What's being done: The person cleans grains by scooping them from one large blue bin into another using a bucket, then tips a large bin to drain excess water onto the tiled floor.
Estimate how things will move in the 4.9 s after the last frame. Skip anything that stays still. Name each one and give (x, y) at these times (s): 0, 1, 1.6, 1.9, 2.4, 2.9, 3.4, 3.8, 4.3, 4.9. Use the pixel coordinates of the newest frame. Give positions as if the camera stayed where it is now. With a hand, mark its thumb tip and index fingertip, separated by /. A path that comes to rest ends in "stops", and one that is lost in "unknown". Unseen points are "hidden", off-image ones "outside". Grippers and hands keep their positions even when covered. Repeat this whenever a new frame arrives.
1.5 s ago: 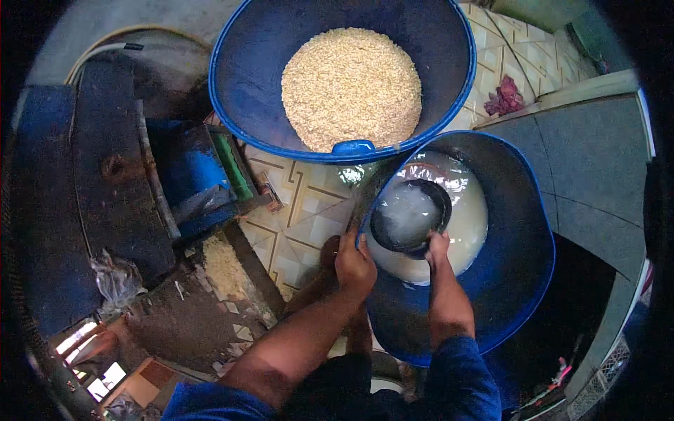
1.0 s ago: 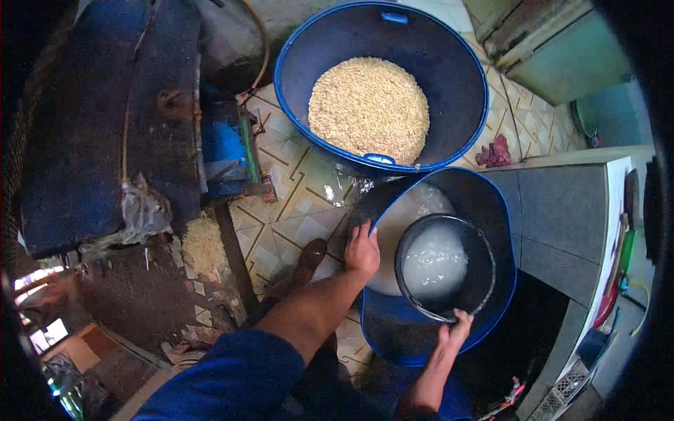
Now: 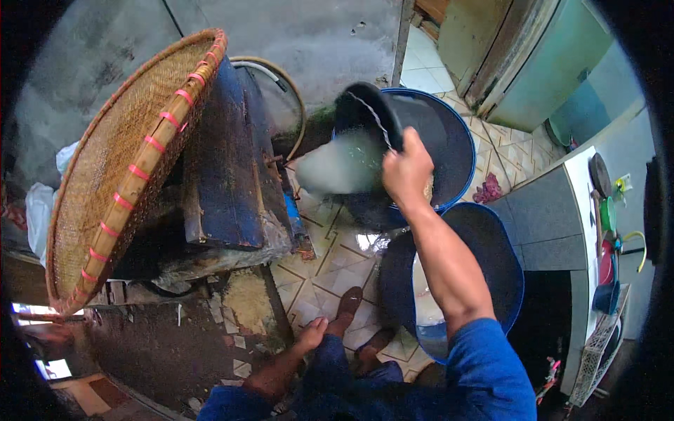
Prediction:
black plastic bucket: (369, 135) (426, 156) (469, 281) (449, 276) (440, 275) (422, 264) (451, 274) (495, 322) (402, 411) (294, 394)
left hand: (324, 319)/(324, 317) (387, 299)/(384, 294) (418, 254)/(410, 249) (414, 253)/(408, 246) (408, 254)/(404, 249) (408, 251)/(404, 253) (405, 246)/(398, 246) (399, 242)/(390, 240) (412, 244)/(399, 243) (469, 281)/(457, 263)
right hand: (398, 150)/(404, 144) (465, 202)/(470, 202) (485, 299)/(490, 296) (459, 283)/(463, 281) (435, 277)/(438, 275) (432, 278)/(435, 274) (458, 304)/(464, 297) (486, 368)/(495, 359) outside (273, 392)/(275, 393)

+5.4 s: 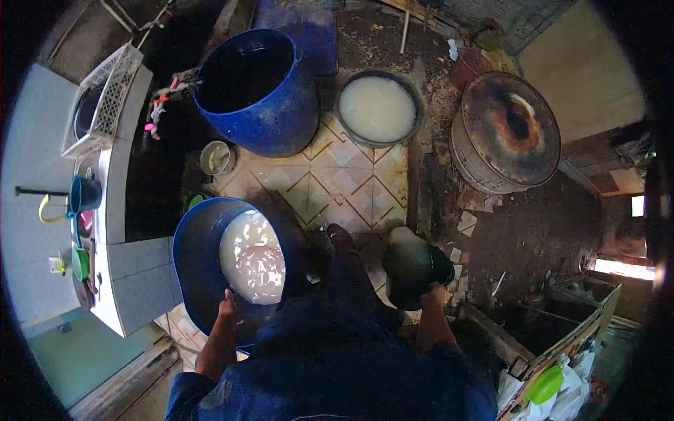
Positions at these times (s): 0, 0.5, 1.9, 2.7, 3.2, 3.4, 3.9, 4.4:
black plastic bucket: (417, 273) (417, 255) (369, 147) (315, 113) (217, 189) (204, 237) (246, 265) (247, 261)
left hand: (226, 287)/(237, 297) (225, 306)/(239, 310) (261, 297)/(266, 297) (266, 314)/(264, 323) (254, 327)/(261, 340) (255, 331)/(262, 341) (261, 334)/(262, 338) (261, 336)/(261, 340)
right hand: (434, 278)/(430, 282) (431, 256)/(429, 255) (376, 149)/(378, 141) (361, 103)/(361, 87) (246, 158)/(231, 143) (212, 206)/(200, 202) (240, 249)/(236, 245) (245, 261)/(242, 257)

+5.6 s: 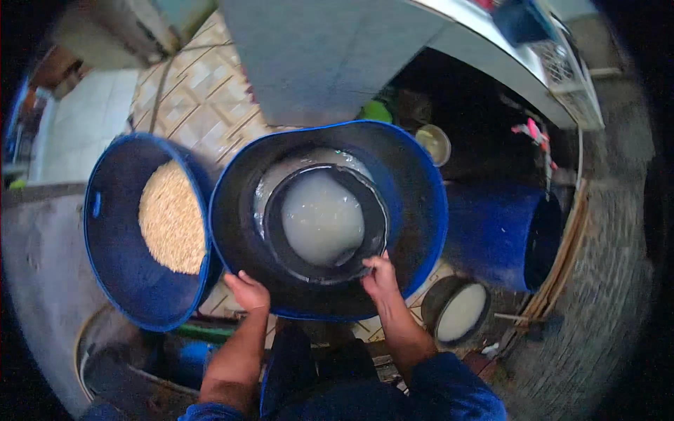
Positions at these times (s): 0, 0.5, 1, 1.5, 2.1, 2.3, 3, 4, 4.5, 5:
black plastic bucket: (325, 223) (425, 333) (415, 321) (438, 302) (420, 295) (422, 290) (473, 295) (323, 202) (316, 196) (291, 208)
left hand: (241, 271)/(235, 272) (223, 259)/(219, 262) (216, 250)/(208, 253) (212, 256)/(202, 259) (222, 262)/(204, 266) (226, 261)/(208, 262) (238, 268)/(225, 267) (249, 276)/(235, 271) stops
right hand: (367, 261)/(369, 239) (438, 383)/(447, 362) (427, 334)/(428, 331) (445, 315)/(442, 320) (435, 301)/(438, 305) (431, 294)/(433, 296) (470, 328)/(480, 327) (331, 210)/(338, 205) (307, 206)/(310, 197) (325, 222)/(327, 213)

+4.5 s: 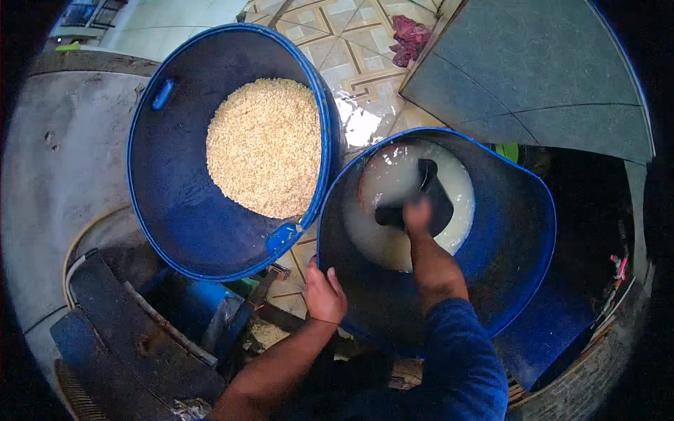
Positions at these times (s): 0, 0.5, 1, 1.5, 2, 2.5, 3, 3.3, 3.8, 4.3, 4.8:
black plastic bucket: (421, 198) (403, 207) (495, 351) (478, 416) (465, 360) (474, 372) outside outside outside hidden hidden
left hand: (330, 270)/(315, 254) (326, 264)/(314, 252) (323, 252)/(314, 245) (310, 241)/(302, 236) (310, 240)/(302, 233) (310, 237)/(301, 230) (326, 237)/(310, 222) (332, 231)/(313, 209) (333, 228)/(310, 207) (334, 210)/(312, 187) (338, 251)/(310, 231)
right hand: (408, 203)/(414, 195) (426, 236)/(431, 228) (471, 379)/(485, 352) outside (461, 356)/(460, 358) (462, 369)/(467, 372) outside outside outside outside (568, 413)/(571, 406)

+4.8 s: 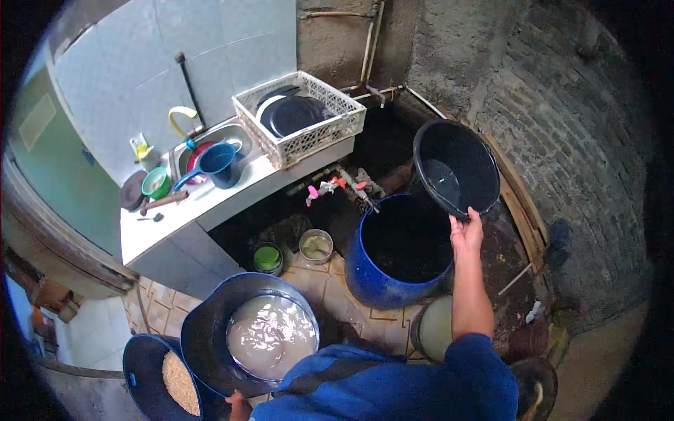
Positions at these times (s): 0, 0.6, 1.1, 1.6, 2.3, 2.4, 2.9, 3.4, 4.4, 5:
black plastic bucket: (455, 169) (409, 149) (400, 163) (400, 158) (383, 179) (383, 179) (383, 179) (383, 179) hidden hidden
left hand: (237, 384)/(222, 387) (225, 397)/(213, 402) (226, 400)/(218, 408) outside outside outside outside outside outside outside
right hand: (470, 208)/(467, 204) (418, 172)/(417, 172) (406, 184)/(408, 187) (419, 179)/(417, 187) (408, 269)/(411, 268) (407, 292)/(409, 292) (375, 312)/(376, 309) (329, 320)/(329, 317) (173, 341)/(170, 327) (179, 333)/(179, 327)

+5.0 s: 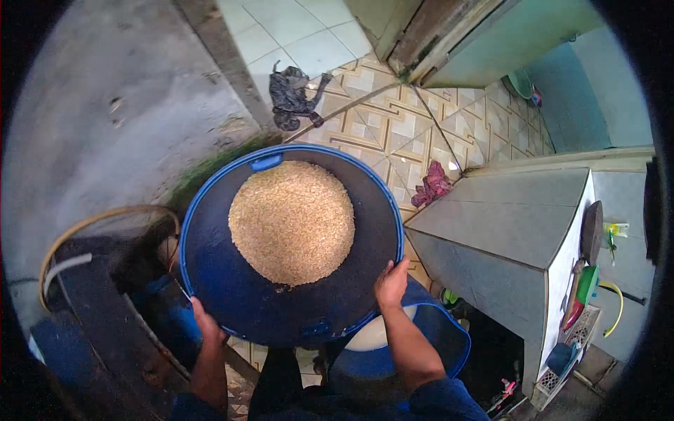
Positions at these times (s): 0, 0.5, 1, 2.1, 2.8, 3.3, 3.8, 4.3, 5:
large blue bin of grains: (292, 242) (310, 228) (348, 191) (356, 164) (355, 185) stops
small round woven sieve basket: (362, 311) (362, 311) (362, 311) (362, 311) (362, 311) (348, 307) (338, 319) (356, 350) outside
left hand: (193, 297)/(208, 287) (209, 306)/(225, 292) (254, 266)/(259, 261) (267, 204)/(262, 204) (335, 299)/(319, 276) (353, 317)/(351, 308) (354, 315)/(351, 307) (351, 304)/(346, 297) (322, 327)/(310, 303)
right hand: (392, 263)/(402, 259) (417, 237)/(425, 234) (455, 184)/(462, 183) (436, 362)/(460, 361) (360, 378)/(371, 377) (325, 343)/(333, 335) (321, 345)/(329, 340) (370, 358)/(369, 361) outside

